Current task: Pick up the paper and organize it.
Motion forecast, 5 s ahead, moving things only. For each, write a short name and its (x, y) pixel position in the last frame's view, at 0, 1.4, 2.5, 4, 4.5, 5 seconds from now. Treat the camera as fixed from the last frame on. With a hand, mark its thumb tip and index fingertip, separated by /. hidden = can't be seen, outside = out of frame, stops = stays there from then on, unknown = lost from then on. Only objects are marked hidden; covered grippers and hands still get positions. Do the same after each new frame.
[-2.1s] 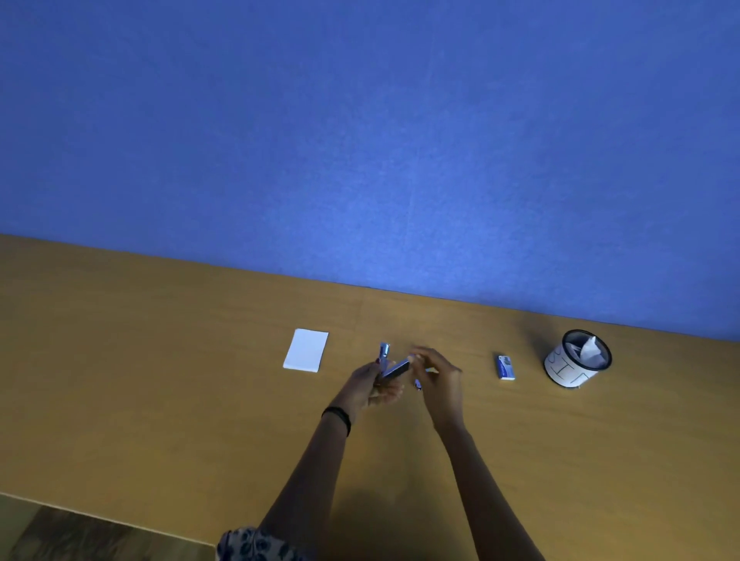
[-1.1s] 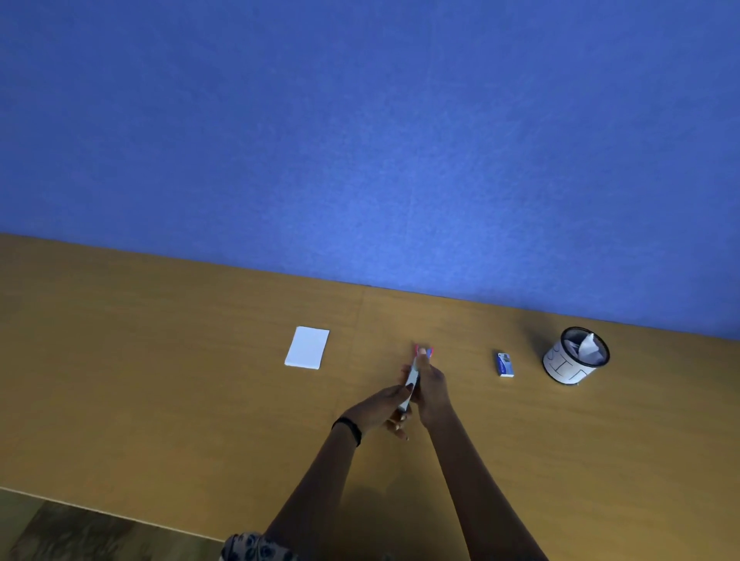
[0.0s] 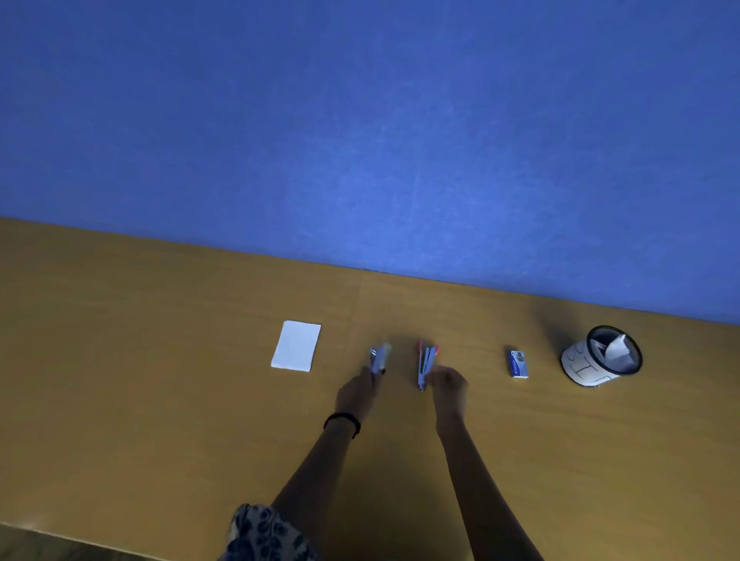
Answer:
pink-tipped stapler: (425, 364) (419, 380) (418, 368) (428, 374) (432, 383) (432, 383)
left hand: (379, 368)/(372, 379) (392, 357)/(385, 362) (411, 367)/(419, 370) (305, 343)/(273, 332) (306, 345)/(280, 336) (305, 342)/(279, 334)
right hand: (433, 378)/(424, 379) (417, 378)/(422, 361) (421, 350)/(420, 346) (420, 373)/(427, 368) (381, 348)/(384, 333) (317, 333)/(321, 318)

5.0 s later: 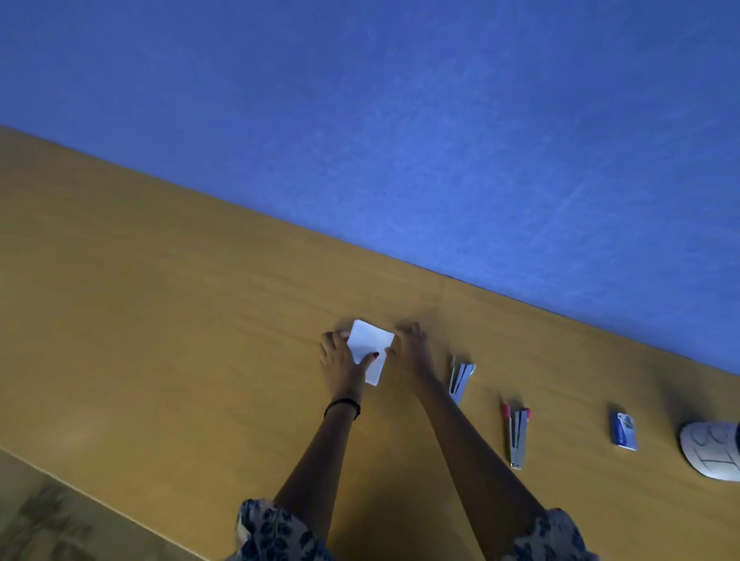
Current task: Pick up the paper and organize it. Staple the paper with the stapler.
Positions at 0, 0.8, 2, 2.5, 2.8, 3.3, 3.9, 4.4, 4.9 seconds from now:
stack of white paper: (370, 349) (368, 351) (369, 357) (367, 358) (367, 361) (366, 370) (367, 377) stops
small white paper sheets: hidden hidden hidden hidden hidden hidden (372, 348) (390, 355) (393, 349)
left hand: (377, 353)/(347, 337) (373, 353)/(352, 323) (357, 340)/(354, 344) (355, 341)/(353, 346) (356, 344)/(353, 351) (352, 344)/(350, 343) (363, 339)/(359, 332) (377, 346)/(372, 333) (383, 369)/(386, 348)
right hand: (391, 345)/(396, 327) (368, 338)/(367, 313) (367, 324)/(363, 327) (370, 323)/(364, 324) (368, 326)/(366, 331) (372, 333)/(367, 335) (378, 331)/(367, 326) (448, 365)/(483, 362) (458, 372)/(475, 370)

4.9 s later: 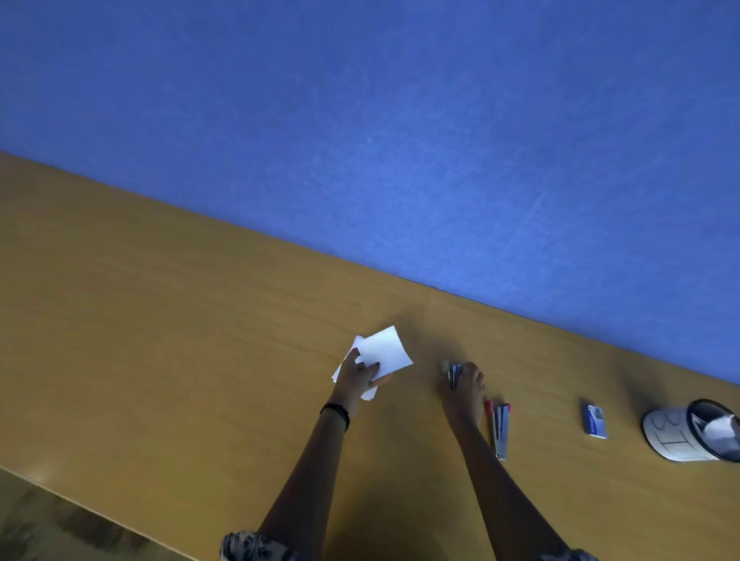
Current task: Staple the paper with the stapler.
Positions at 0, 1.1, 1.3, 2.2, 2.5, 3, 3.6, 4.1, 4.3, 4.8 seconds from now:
silver stapler: (452, 375) (464, 388) (472, 403) (483, 467) (484, 466) (490, 467) (492, 452) (488, 449) (486, 447) (473, 444)
small white paper sheets: (385, 352) (417, 356) (423, 362) (458, 395) (465, 400) (469, 401) (477, 411) (474, 409) (472, 408) (457, 401)
left hand: (376, 371)/(378, 351) (412, 359)/(416, 354) (416, 366)/(422, 359) (448, 399)/(456, 387) (455, 405)/(464, 393) (456, 407)/(467, 395) (458, 415)/(479, 401) (459, 405)/(470, 389) (457, 406)/(466, 391) (441, 399)/(448, 383)
right hand: (445, 372)/(460, 371) (477, 364)/(448, 368) (475, 374)/(461, 374) (495, 410)/(466, 434) (492, 418)/(466, 430) (480, 421)/(465, 440) (483, 409)/(461, 407) (477, 406)/(461, 402) (473, 403)/(460, 402) (461, 404)/(445, 407)

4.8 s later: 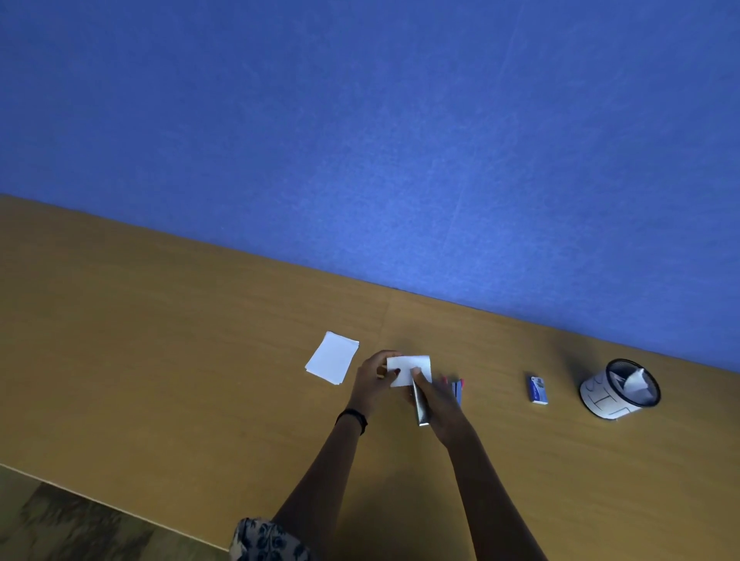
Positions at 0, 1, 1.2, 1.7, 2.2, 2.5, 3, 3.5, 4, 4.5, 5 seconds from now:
silver stapler: (420, 399) (402, 386) stops
small white paper sheets: (409, 370) (362, 355) (362, 356) (362, 349) (385, 348) (410, 345) (444, 358) (461, 369) (479, 382) (502, 386) (525, 387)
left hand: (395, 370)/(401, 356) (362, 355)/(356, 344) (361, 356)/(352, 342) (354, 351)/(356, 342) (377, 345)/(377, 336) (383, 340)/(387, 329) (423, 343)/(435, 344) (442, 362)/(451, 354) (472, 374)/(475, 365) (497, 378)/(506, 369) (518, 373)/(528, 356)
right hand: (411, 370)/(399, 375) (396, 369)/(412, 370) (394, 368)/(409, 368) (401, 360)/(409, 356) (384, 351)/(396, 357) (413, 346)/(415, 351) (451, 370)/(449, 362) (474, 394)/(469, 371) (488, 389)/(483, 380) (507, 391)/(513, 363) (518, 386)/(517, 377)

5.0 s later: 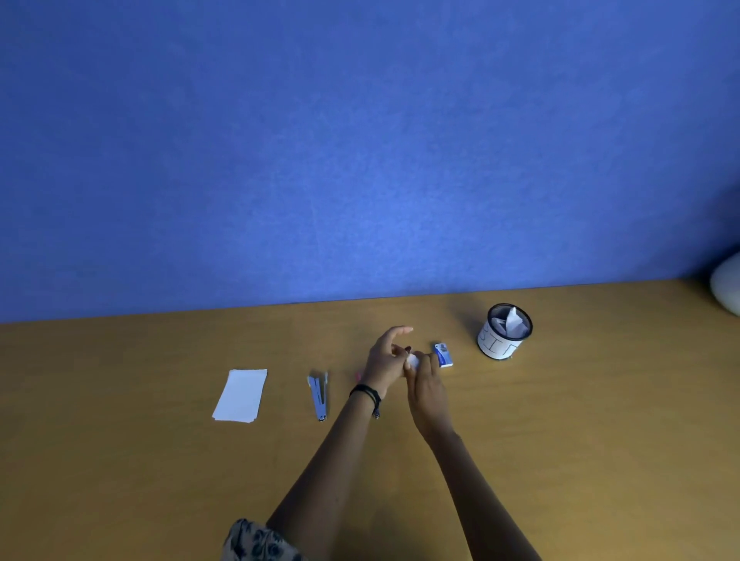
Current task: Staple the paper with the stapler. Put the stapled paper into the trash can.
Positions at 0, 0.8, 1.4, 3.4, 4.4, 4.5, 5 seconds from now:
small white paper sheets: (412, 361) (470, 341) (509, 327) stops
left hand: (406, 350)/(412, 331) (419, 339)/(424, 331) (377, 353)/(385, 349) (316, 390)/(327, 381) (319, 390)/(327, 382) (318, 392)/(327, 383) (335, 391)/(341, 384)
right hand: (408, 362)/(409, 353) (441, 366)/(432, 352) (506, 331)/(492, 340) (447, 337)/(440, 343) (369, 396)/(366, 370) (369, 392)/(368, 369) (370, 403)/(368, 381)

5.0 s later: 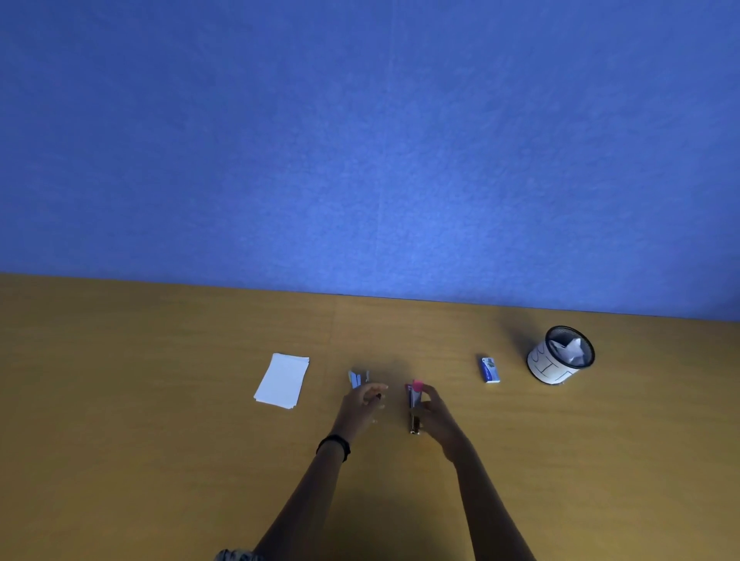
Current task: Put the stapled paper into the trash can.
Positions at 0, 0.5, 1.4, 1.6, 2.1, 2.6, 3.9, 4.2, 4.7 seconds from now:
pink-tipped stapler: (414, 406) (405, 414) (406, 422) (412, 421) (421, 420) (418, 422) (413, 430) (401, 423) (436, 384)
left hand: (379, 393)/(385, 386) (392, 391)/(399, 391) (408, 386)/(415, 389) (412, 386)/(420, 393) (420, 387)/(428, 400) (418, 388)/(425, 404) (401, 387)/(410, 400) (379, 372)/(390, 374) (374, 378)/(383, 378)
right hand: (413, 410)/(412, 386) (400, 397)/(401, 396) (409, 397)/(406, 397) (416, 397)/(411, 398) (424, 399)/(417, 404) (423, 401)/(417, 405) (428, 409)/(422, 414) (431, 405)/(426, 409) (474, 375)/(466, 371)

